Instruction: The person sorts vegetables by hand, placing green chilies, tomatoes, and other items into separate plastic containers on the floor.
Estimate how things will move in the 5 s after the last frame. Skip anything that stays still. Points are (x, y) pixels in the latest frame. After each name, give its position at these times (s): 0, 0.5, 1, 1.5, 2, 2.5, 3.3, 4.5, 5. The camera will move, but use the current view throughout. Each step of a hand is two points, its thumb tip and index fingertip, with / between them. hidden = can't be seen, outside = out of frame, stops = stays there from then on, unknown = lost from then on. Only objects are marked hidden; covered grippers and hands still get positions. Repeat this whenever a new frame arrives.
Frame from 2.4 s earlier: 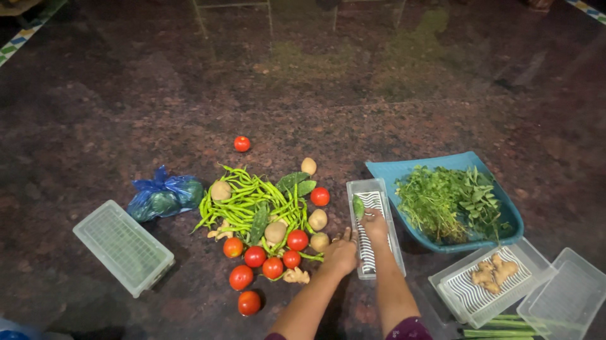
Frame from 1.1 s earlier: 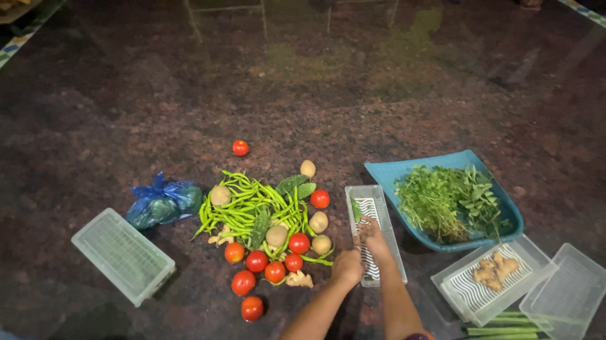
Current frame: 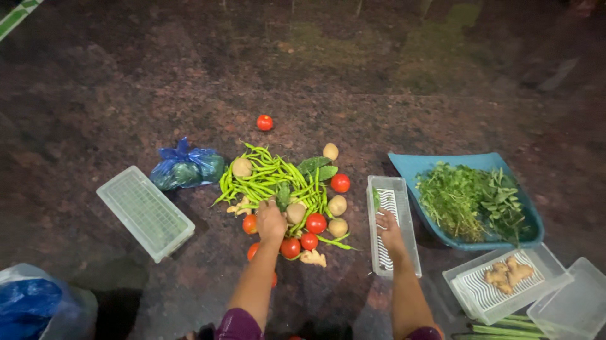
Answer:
dark green bitter gourd: (283, 196) (285, 192) (358, 198) (383, 206) (382, 208) (386, 206) (389, 204) (389, 211) (389, 211)
left hand: (285, 214)/(273, 198) (288, 205)/(277, 187) (362, 211)/(355, 193) (384, 217)/(374, 197) (382, 227)/(377, 219) (371, 230)/(372, 212) (373, 234)/(374, 213) (282, 249)/(272, 222) (277, 249)/(278, 222)
right hand: (378, 230)/(377, 204) (375, 228)/(378, 207) (376, 225)/(380, 207) (391, 211)/(378, 211) (391, 213)/(382, 211) (381, 211)/(397, 205) (393, 216)/(392, 210) (323, 230)/(314, 216) (321, 233)/(312, 213)

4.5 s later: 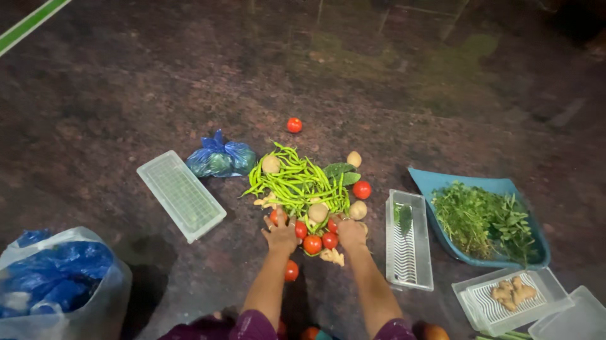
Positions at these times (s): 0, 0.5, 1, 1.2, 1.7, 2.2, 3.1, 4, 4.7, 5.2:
left hand: (301, 243)/(293, 217) (296, 243)/(298, 218) (291, 235)/(297, 217) (292, 239)/(296, 216) (294, 241)/(297, 216) (293, 238)/(297, 214) (295, 230)/(295, 214) (296, 189)/(295, 185) (296, 198)/(291, 193) (297, 191)/(290, 179)

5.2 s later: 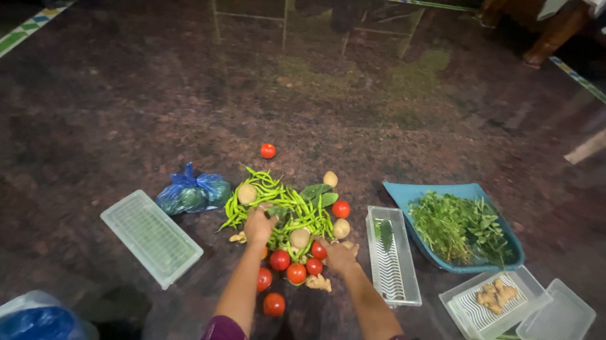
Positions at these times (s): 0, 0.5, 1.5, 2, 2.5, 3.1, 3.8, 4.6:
long green bitter gourd: (276, 212) (271, 202) (309, 227) (332, 228) (365, 238) (387, 250) (384, 259) (383, 254)
left hand: (276, 218)/(267, 206) (271, 200)/(260, 193) (300, 212)/(299, 215) (328, 218)/(324, 215) (367, 233)/(362, 220) (387, 269)/(384, 247) (373, 274)/(376, 249) (375, 281)/(375, 254)
right hand: (323, 262)/(316, 236) (325, 252)/(321, 236) (317, 234)/(316, 224) (338, 242)/(338, 232) (367, 247)/(370, 238) (388, 263)/(393, 255) (383, 270)/(390, 264) (382, 264)/(389, 259)

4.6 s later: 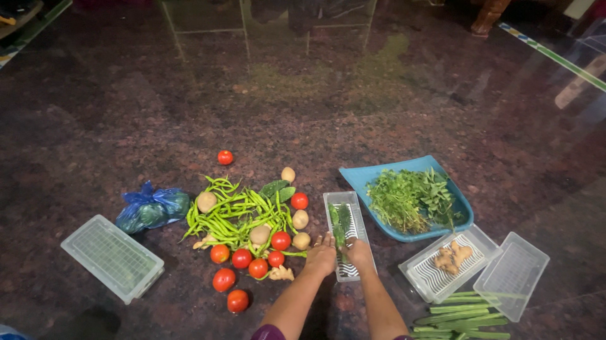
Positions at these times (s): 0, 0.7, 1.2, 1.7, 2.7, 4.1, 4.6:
left hand: (331, 264)/(331, 239) (332, 262)/(332, 236) (331, 260)/(332, 239) (314, 268)/(304, 239) (264, 278)/(257, 247) (255, 279)/(259, 243) (254, 278)/(258, 243)
right hand: (337, 247)/(346, 242) (339, 247)/(345, 243) (332, 233)/(335, 224) (331, 231)/(334, 237) (336, 241)/(334, 225) stops

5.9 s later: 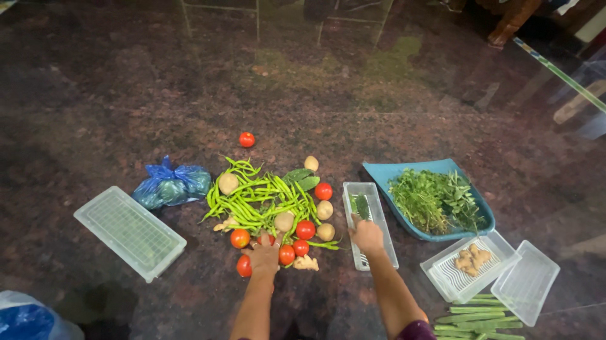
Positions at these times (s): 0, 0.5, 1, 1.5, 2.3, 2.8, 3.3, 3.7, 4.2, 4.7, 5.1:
plump green bitter gourd: (309, 183) (309, 183) (309, 183) (309, 183) (309, 183) (302, 184) (299, 189) (306, 192) (320, 198) (336, 211) (333, 222)
left hand: (278, 267)/(282, 231) (277, 269)/(282, 231) (275, 269)/(280, 234) (274, 269)/(278, 236) (271, 269)/(276, 235) (272, 270)/(276, 236) (274, 269)/(278, 234) (275, 269)/(279, 235) (277, 268)/(280, 235) (278, 243)/(279, 234) (326, 238)/(322, 206)
right hand: (350, 230)/(353, 214) (350, 213)/(348, 208) (335, 196)/(335, 194) (327, 189)/(332, 185) (312, 188)/(317, 175) (308, 189)/(313, 181) (304, 196)/(305, 183) (310, 195)/(317, 187) (335, 197)/(336, 202) (351, 206)/(351, 214) (343, 213)/(346, 220)

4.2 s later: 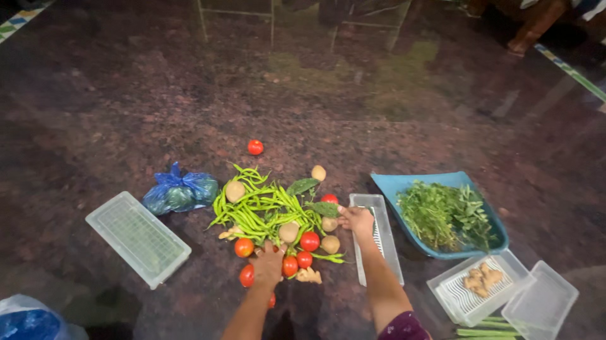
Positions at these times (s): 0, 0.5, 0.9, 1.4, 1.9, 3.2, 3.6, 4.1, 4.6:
plump green bitter gourd: (325, 209) (341, 223) (335, 235) (331, 231) (333, 229) (335, 231) (350, 232) (379, 231) (383, 242)
left hand: (280, 279)/(285, 246) (282, 255)/(282, 245) (329, 252)/(326, 219) (331, 246)/(322, 225) (334, 242)/(322, 224) (347, 246)/(326, 232) (358, 255)/(343, 232) (368, 288)/(365, 267) (363, 287)/(366, 264)
right hand: (340, 208)/(342, 213) (356, 218)/(356, 226) (347, 226)/(351, 233) (350, 224)/(345, 227) (343, 227)/(346, 224) (343, 236)/(343, 222) (350, 239)/(355, 220) (376, 238)/(387, 223) (379, 250)/(394, 239)

